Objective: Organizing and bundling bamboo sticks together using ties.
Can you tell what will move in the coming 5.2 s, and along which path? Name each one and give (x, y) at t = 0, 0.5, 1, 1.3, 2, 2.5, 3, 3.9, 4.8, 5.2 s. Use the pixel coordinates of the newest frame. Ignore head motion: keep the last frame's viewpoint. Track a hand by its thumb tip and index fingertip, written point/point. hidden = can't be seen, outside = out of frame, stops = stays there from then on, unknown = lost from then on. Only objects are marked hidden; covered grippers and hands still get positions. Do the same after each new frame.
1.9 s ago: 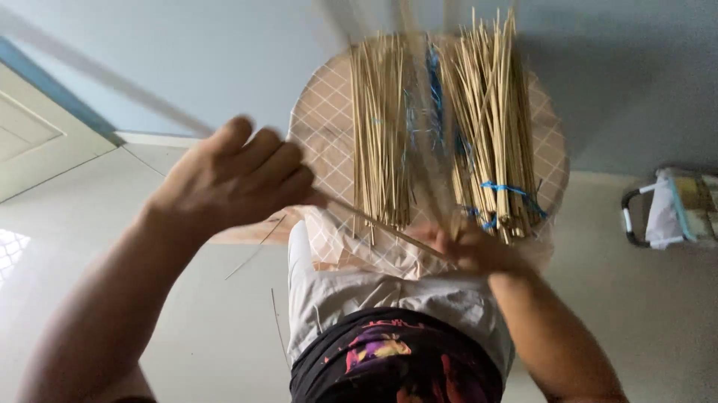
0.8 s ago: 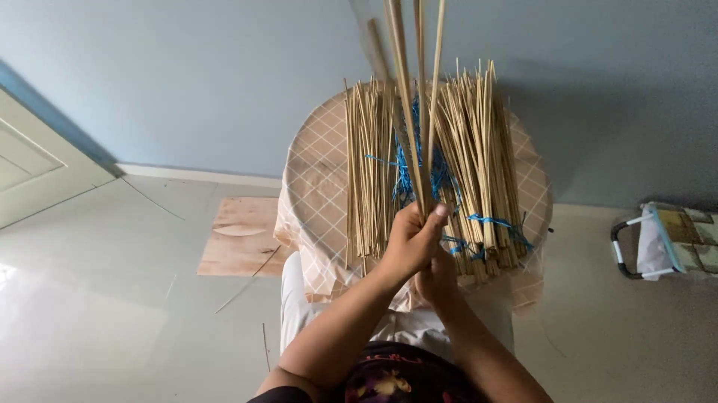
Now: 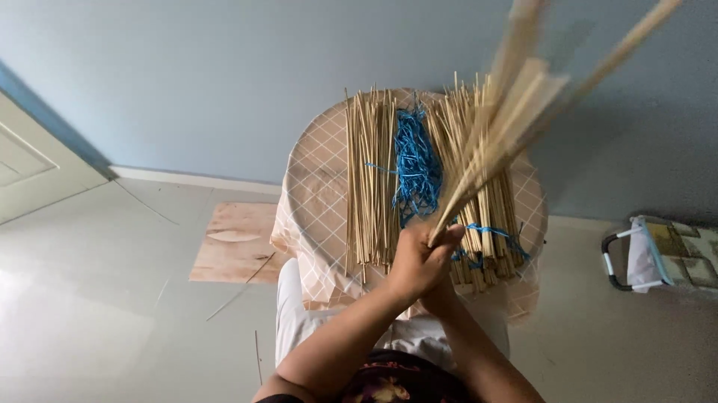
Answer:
bundle of bamboo sticks: (494, 140) (492, 134) (502, 144) (505, 150) (486, 177) (458, 172) (507, 154) (491, 175) (455, 161) (473, 161)
thin bamboo stick: hidden hidden hidden hidden (358, 151) (321, 145) (277, 138) (353, 162) hidden hidden
left hand: (465, 230)/(444, 259) (471, 231)/(450, 234) (362, 191)/(351, 188) (350, 187)/(349, 187) (373, 180)/(374, 180) (366, 179)/(376, 173) (280, 157)/(293, 151) (364, 198)/(367, 182) (359, 202)/(354, 198) (360, 199)/(353, 198)
right hand: (417, 264)/(419, 259) (420, 255)/(419, 254) (435, 243)/(422, 255) (438, 241)/(425, 254) (423, 243)/(419, 251) (413, 256)/(415, 274) (416, 259)/(411, 248) (419, 244)/(413, 233) (421, 237)/(419, 255) (424, 239)/(418, 257)

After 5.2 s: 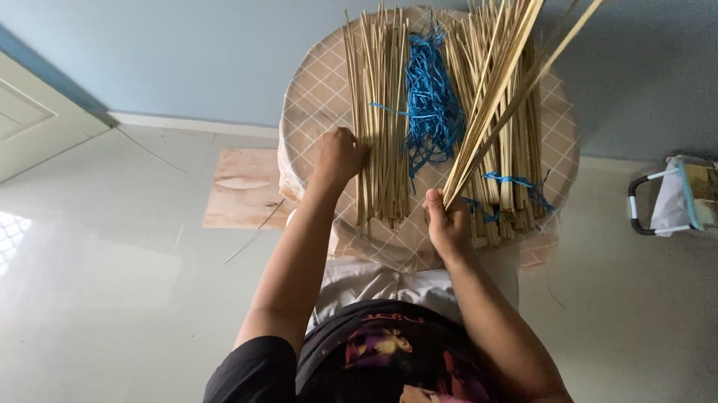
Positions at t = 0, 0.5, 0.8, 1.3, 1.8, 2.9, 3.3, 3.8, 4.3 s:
bundle of bamboo sticks: (491, 101) (502, 97) (503, 100) (507, 101) (464, 97) (594, 121) (540, 88) (632, 72) outside
few thin bamboo sticks: (353, 118) (353, 118) (354, 120) (341, 117) (360, 118) (360, 106) (380, 100) (464, 152) (449, 166)
left hand: (363, 149)/(355, 148) (361, 148)/(355, 150) (356, 147)/(351, 153) (336, 140)/(334, 133) (364, 158)/(368, 149) (359, 150)/(359, 140) (372, 158)/(377, 148) (406, 206)/(411, 199) (337, 222)/(342, 224)
right hand: (431, 194)/(425, 212) (433, 192)/(425, 213) (437, 191)/(427, 213) (437, 192)/(429, 214) (400, 208)/(395, 211) (426, 208)/(423, 205) (447, 186)/(446, 207) (540, 108)/(515, 120) (652, 89)/(661, 86)

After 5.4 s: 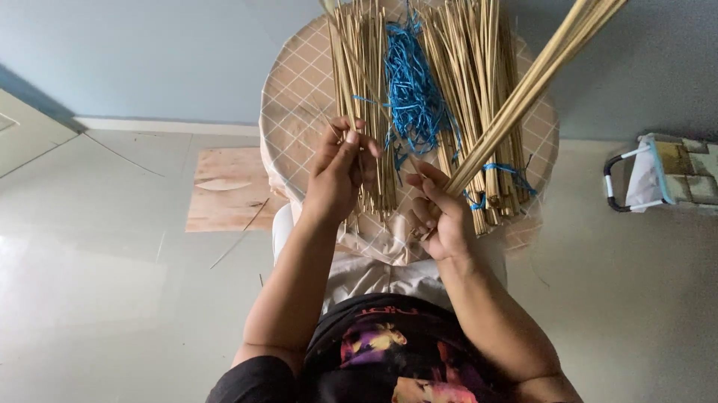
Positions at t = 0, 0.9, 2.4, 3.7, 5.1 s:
bundle of bamboo sticks: (525, 98) (519, 59) (456, 89) (408, 27) (245, 155)
few thin bamboo sticks: (350, 106) (396, 201) (346, 90) hidden hidden
left hand: (349, 133)/(354, 121) (405, 210)/(403, 220) (361, 122)/(370, 147) (454, 163)/(439, 189) (338, 158)/(361, 198)
right hand: (429, 184)/(423, 168) (497, 143)/(490, 94) (409, 185)/(400, 175) (388, 209)/(404, 186) (496, 185)/(457, 141)

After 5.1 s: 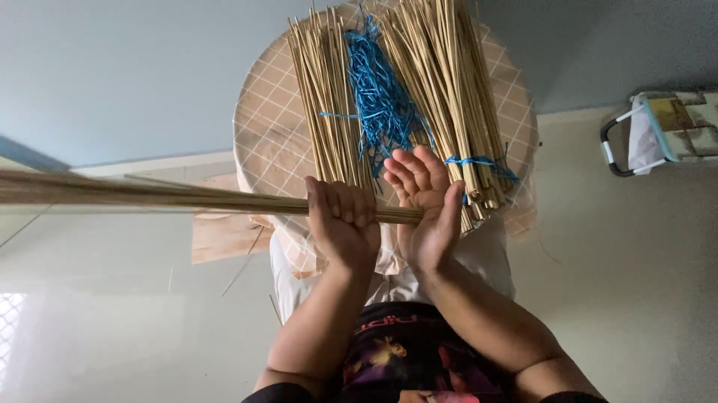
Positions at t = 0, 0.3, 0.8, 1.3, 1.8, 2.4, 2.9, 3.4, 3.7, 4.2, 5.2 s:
bundle of bamboo sticks: (202, 198) (196, 196) (182, 193) (244, 257) (268, 289) (295, 276) (320, 268) (279, 302) (277, 306) (286, 306) (323, 278)
blue plastic tie: hidden hidden hidden hidden hidden (456, 74) (374, 206) (388, 198) (417, 219) (392, 211) (355, 251)
left hand: (299, 183)/(329, 219) (305, 190)/(328, 228) (333, 244)/(338, 271) (409, 253)/(398, 216) (362, 230)/(345, 238) (369, 227)/(361, 236) (385, 236)/(396, 217) (325, 249)/(329, 265) (321, 250)/(325, 268) (347, 256)/(345, 271) (376, 241)/(387, 202)
right hand: (465, 184)/(420, 144) (390, 217)/(364, 219) (381, 277)/(409, 296) (389, 266)/(405, 234) (434, 137)/(433, 118) (477, 76)/(474, 78) (418, 180)/(406, 180) (417, 215)/(408, 205) (463, 209)/(453, 207) (410, 217)/(415, 219) (383, 254)/(374, 262)

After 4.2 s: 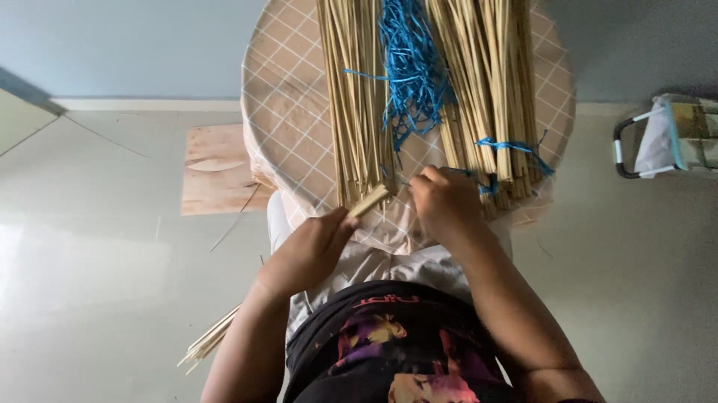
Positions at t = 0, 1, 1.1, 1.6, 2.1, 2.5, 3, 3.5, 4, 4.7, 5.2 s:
bundle of bamboo sticks: (286, 272) (330, 246) (322, 241) (334, 253) (286, 268) (298, 266) (299, 254) (252, 220) (412, 98) (372, 115) (372, 132)
blue plastic tie: (398, 181) (364, 220) (376, 209) (429, 242) (390, 218) (419, 245) (406, 230) hidden hidden (418, 226) (398, 195)
left hand: (356, 224)/(349, 239) (391, 211)/(405, 171) (379, 200)/(385, 156) (445, 266)/(437, 256) (391, 210)/(373, 212) (419, 251)/(402, 253) (403, 236)/(392, 213) (410, 210)/(394, 201) (441, 216)/(445, 213) (405, 212)/(412, 202) (398, 202)/(403, 196)
right hand: (416, 189)/(421, 192) (392, 225)/(381, 233) (409, 233)/(396, 225) (435, 243)/(428, 249) (405, 232)/(404, 225) (424, 231)/(422, 235) (392, 241)/(402, 237) (412, 213)/(408, 218) (432, 214)/(424, 222) (431, 222)/(403, 210) (411, 207)/(426, 176)

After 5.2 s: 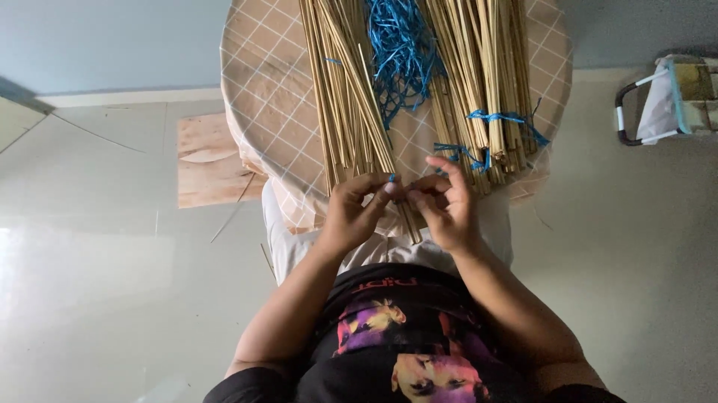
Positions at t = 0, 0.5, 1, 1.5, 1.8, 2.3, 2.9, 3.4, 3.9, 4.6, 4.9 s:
bundle of bamboo sticks: (368, 118) (370, 125) (370, 126) (376, 130) (377, 126) (373, 132) (375, 127) (368, 102) (607, 16) (528, 41) (528, 41)
blue plastic tie: (396, 182) (409, 189) (406, 192) (401, 201) (399, 201) (397, 202) (410, 191) (425, 196) (592, 108) (529, 126) (529, 126)
left hand: (396, 189)/(401, 183) (403, 193)/(404, 194) (400, 199)/(408, 199) (399, 204)/(394, 184) (406, 202)/(407, 193) (395, 205)/(396, 200) (379, 190)/(382, 187) (385, 196)/(397, 192) (352, 187)/(360, 191) (321, 134)/(306, 135) (332, 114)/(319, 115)
right hand: (411, 194)/(425, 162) (408, 192)/(409, 183) (412, 194)/(407, 185) (405, 206)/(403, 208) (404, 193)/(402, 195) (405, 200)/(400, 203) (442, 192)/(445, 191) (433, 217)/(429, 186) (588, 136)/(611, 93) (543, 123)/(538, 117) (537, 128)/(546, 118)

